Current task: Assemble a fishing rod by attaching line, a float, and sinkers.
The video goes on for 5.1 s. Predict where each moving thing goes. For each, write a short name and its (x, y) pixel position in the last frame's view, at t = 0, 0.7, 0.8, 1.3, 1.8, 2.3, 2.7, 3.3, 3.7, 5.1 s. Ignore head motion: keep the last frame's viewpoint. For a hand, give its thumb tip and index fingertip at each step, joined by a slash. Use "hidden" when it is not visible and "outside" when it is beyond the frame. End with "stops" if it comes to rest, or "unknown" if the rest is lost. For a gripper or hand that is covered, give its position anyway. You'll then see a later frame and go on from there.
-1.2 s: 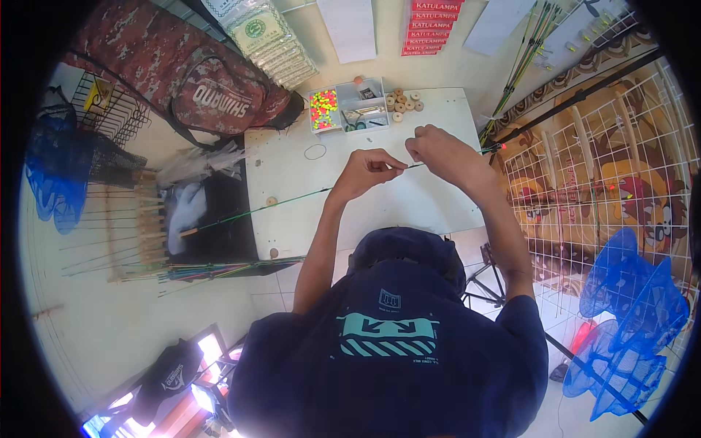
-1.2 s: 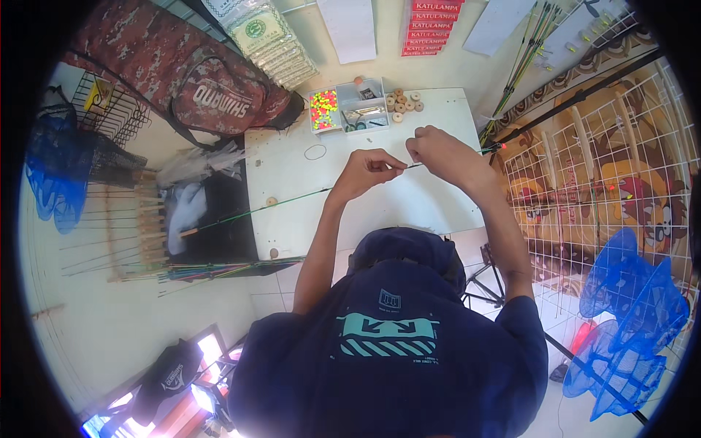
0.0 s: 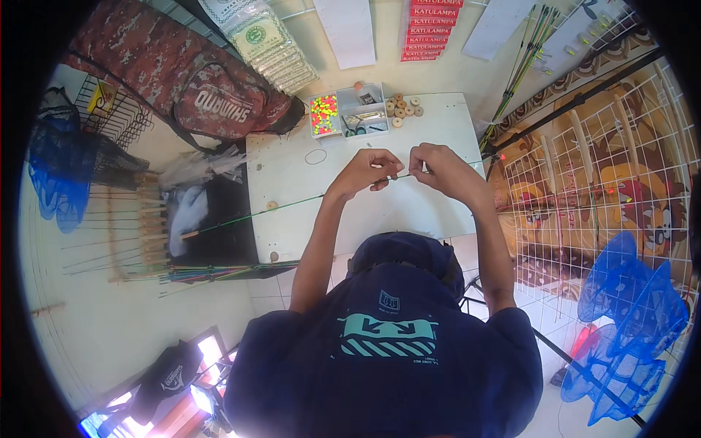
left hand: (400, 169)/(400, 172) (399, 170)/(401, 170) (398, 169)/(400, 166) (401, 169)/(403, 164) (404, 173)/(402, 174) (405, 172)/(400, 174) (407, 174)/(403, 177) (406, 180)/(403, 180) stops
right hand: (416, 173)/(420, 167) (419, 176)/(420, 169) (419, 176)/(420, 169) (418, 173)/(420, 167) (416, 171)/(418, 166) (416, 172)/(418, 168) (418, 175)/(420, 174) (421, 185)/(423, 184) (421, 190)/(421, 191) (407, 183)/(408, 181)

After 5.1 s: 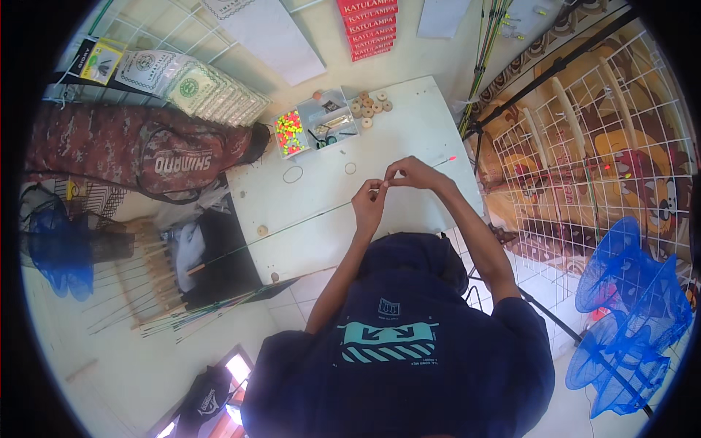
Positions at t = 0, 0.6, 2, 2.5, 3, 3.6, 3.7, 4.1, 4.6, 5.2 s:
thin green fishing rod with wooden handle: (331, 209) (323, 207) (319, 214) (318, 213) (315, 214) (314, 214) (314, 213) (313, 215) (313, 213) (310, 210)
left hand: (386, 184)/(383, 185) (376, 185)/(367, 179) (365, 184)/(365, 181) (367, 187)/(362, 181) (366, 185)/(359, 183) (366, 185)/(358, 179) (365, 185)/(356, 178) (363, 186)/(354, 172) (362, 182)/(350, 174) (359, 182)/(344, 176)
right hand: (387, 186)/(388, 183) (384, 185)/(383, 181) (381, 193)/(378, 189) (379, 195)/(372, 185) (376, 191)/(379, 189) (377, 191)/(379, 188) (377, 189)/(379, 188) (377, 190)/(380, 191) (379, 187)/(380, 184) (390, 179)/(390, 181)

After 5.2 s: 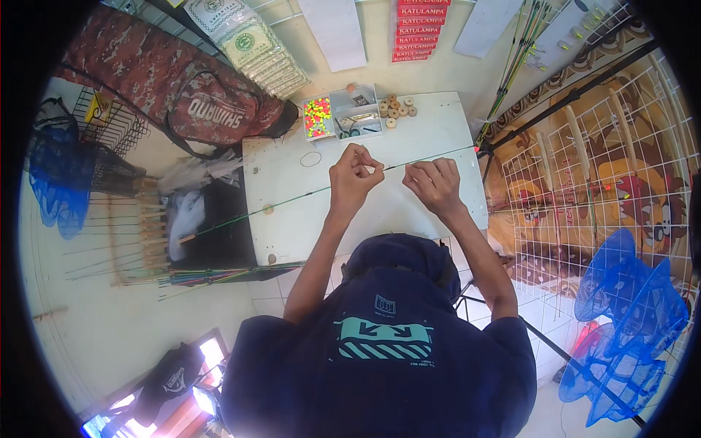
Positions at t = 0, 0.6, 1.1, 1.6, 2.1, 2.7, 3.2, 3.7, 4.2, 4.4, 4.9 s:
thin green fishing rod with wooden handle: (329, 187) (332, 181) (328, 173) (321, 169) (277, 134) (223, 104) (168, 97) (189, 75) (267, 45) (280, 41) (295, 30)
left hand: (380, 169)/(368, 161) (375, 176)/(373, 168) (350, 160)/(349, 160) (326, 163)/(324, 161) (269, 157)/(265, 146) (214, 152)/(211, 140) (181, 110)/(176, 92) (176, 89)/(161, 63) (320, 154)/(318, 135) (334, 163)/(334, 152) (320, 189)/(325, 184)
right hand: (410, 172)/(411, 172) (404, 164)/(405, 158) (445, 163)/(454, 155) (398, 131)/(390, 127) (371, 58)/(362, 56) unknown

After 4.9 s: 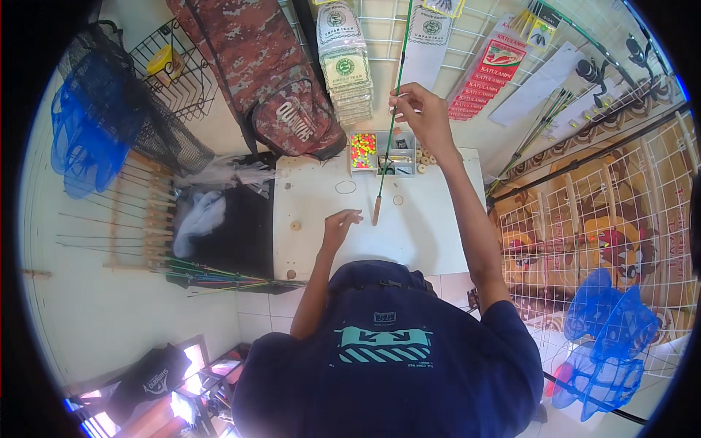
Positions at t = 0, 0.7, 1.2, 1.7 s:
thin green fishing rod with wooden handle: (400, 77) (394, 81) (388, 94) (397, 94)
small round wooden spool: (296, 226) (296, 226) (293, 227) (308, 217)
left hand: (355, 215)/(359, 212) (368, 238)/(365, 230) (293, 219)/(286, 213) (311, 225)/(305, 213)
right hand: (392, 102)/(393, 96) (386, 105)/(391, 101) (379, 129)/(385, 120) (410, 164)/(429, 148)

